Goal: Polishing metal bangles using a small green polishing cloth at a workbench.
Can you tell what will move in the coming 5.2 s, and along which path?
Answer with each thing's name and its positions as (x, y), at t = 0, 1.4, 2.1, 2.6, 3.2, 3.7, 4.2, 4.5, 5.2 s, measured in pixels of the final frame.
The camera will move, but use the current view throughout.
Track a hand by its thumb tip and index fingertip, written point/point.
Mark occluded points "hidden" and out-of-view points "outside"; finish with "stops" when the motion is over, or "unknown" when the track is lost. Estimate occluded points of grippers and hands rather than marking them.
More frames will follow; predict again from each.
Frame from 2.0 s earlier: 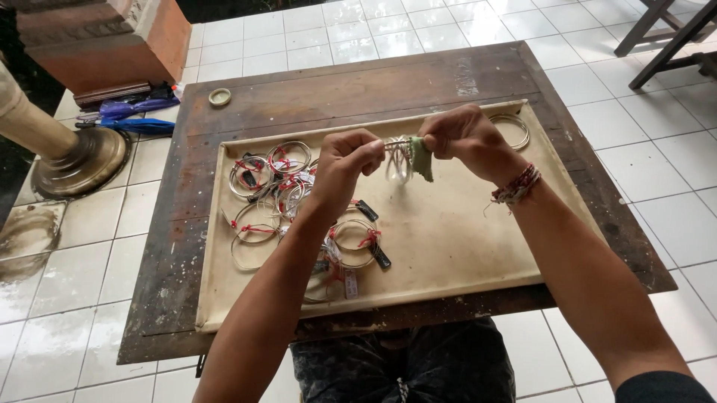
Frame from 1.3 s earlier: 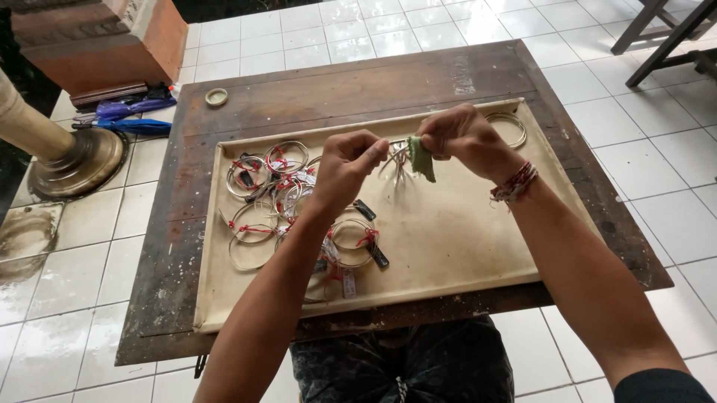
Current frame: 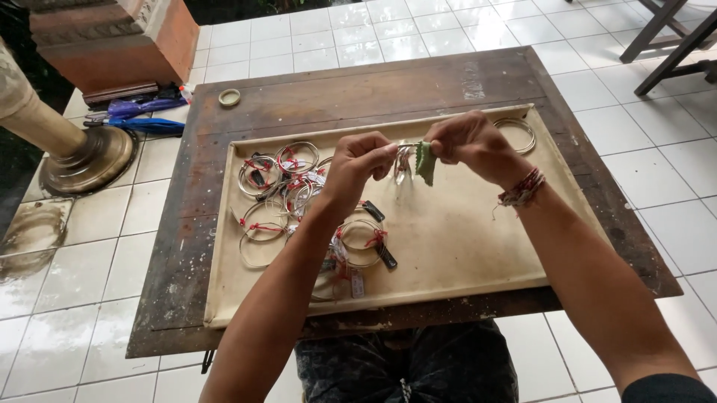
bunch of silver bangles with tags: (403, 162) (404, 159) (414, 147) (412, 149) (426, 159) (410, 189) (410, 179) (408, 181) (403, 181)
small green polishing cloth: (425, 161) (424, 157) (435, 137) (438, 136) (450, 133) (406, 155) (414, 141) (412, 148) (414, 167)
left hand: (397, 144)/(397, 158) (387, 146)/(386, 165) (413, 158)/(414, 158) (417, 176)/(408, 173) (397, 146)/(401, 157) (400, 148)/(407, 161) (394, 143)/(402, 156) (393, 144)/(401, 158) (394, 149)/(398, 163)
right hand: (424, 147)/(425, 156) (427, 144)/(420, 155) (446, 122)/(436, 128) (449, 121)/(440, 127) (446, 120)/(442, 135) (407, 152)/(400, 141) (411, 148)/(406, 138) (413, 140)/(405, 143) (407, 165)/(403, 168)

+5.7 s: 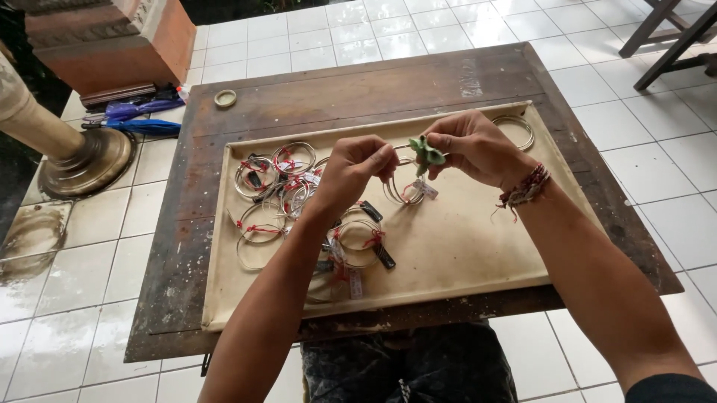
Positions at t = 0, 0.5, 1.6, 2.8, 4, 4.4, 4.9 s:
small green polishing cloth: (426, 154) (424, 162) (419, 166) (411, 170) (411, 172) (410, 174) (412, 168)
left hand: (393, 147)/(399, 160) (399, 149)/(401, 166) (403, 161)/(407, 175) (403, 162)/(408, 173) (401, 161)/(405, 165) (399, 163)/(407, 166) (405, 158)/(407, 163)
right hand: (425, 137)/(416, 146) (414, 153)/(414, 157) (413, 161)/(413, 165) (404, 164)/(402, 172) (403, 163)/(401, 168) (405, 166)/(402, 169) (406, 156)/(403, 163)

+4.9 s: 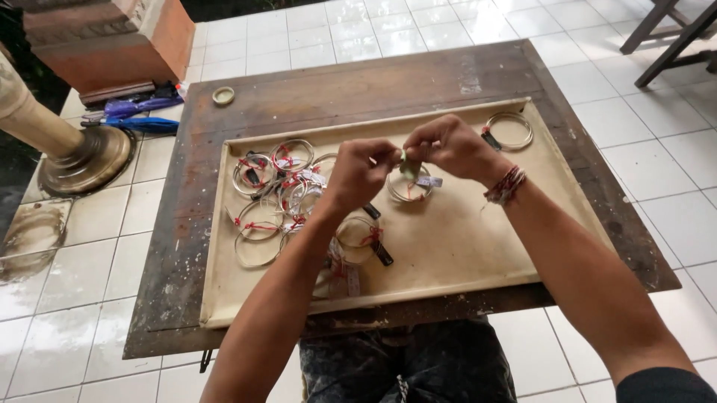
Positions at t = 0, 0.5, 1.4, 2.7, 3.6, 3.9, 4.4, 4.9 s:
small green polishing cloth: (409, 166) (417, 153) (417, 164) (411, 171) (408, 174) (409, 172) (419, 159) (407, 174)
left hand: (402, 156)/(404, 161) (386, 151)/(392, 154) (390, 164)/(398, 164) (392, 172)/(402, 168) (399, 167)/(400, 172) (399, 164)/(402, 170) (389, 156)/(396, 161) (393, 167)/(401, 171)

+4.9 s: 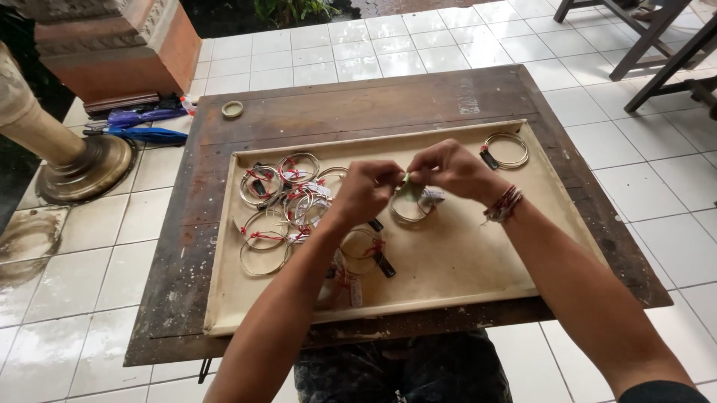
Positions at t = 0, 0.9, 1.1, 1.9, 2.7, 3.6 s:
small green polishing cloth: (411, 187) (419, 174) (416, 176) (404, 172) (399, 150) (395, 159)
left hand: (398, 180)/(406, 184) (382, 168)/(392, 173) (389, 175)/(400, 178) (393, 168)/(401, 182) (411, 165)/(417, 179) (412, 171)/(412, 189)
right hand: (404, 180)/(403, 183) (414, 168)/(413, 174) (411, 167)/(410, 173) (403, 162)/(403, 163) (409, 152)/(404, 151) (405, 152)/(400, 154)

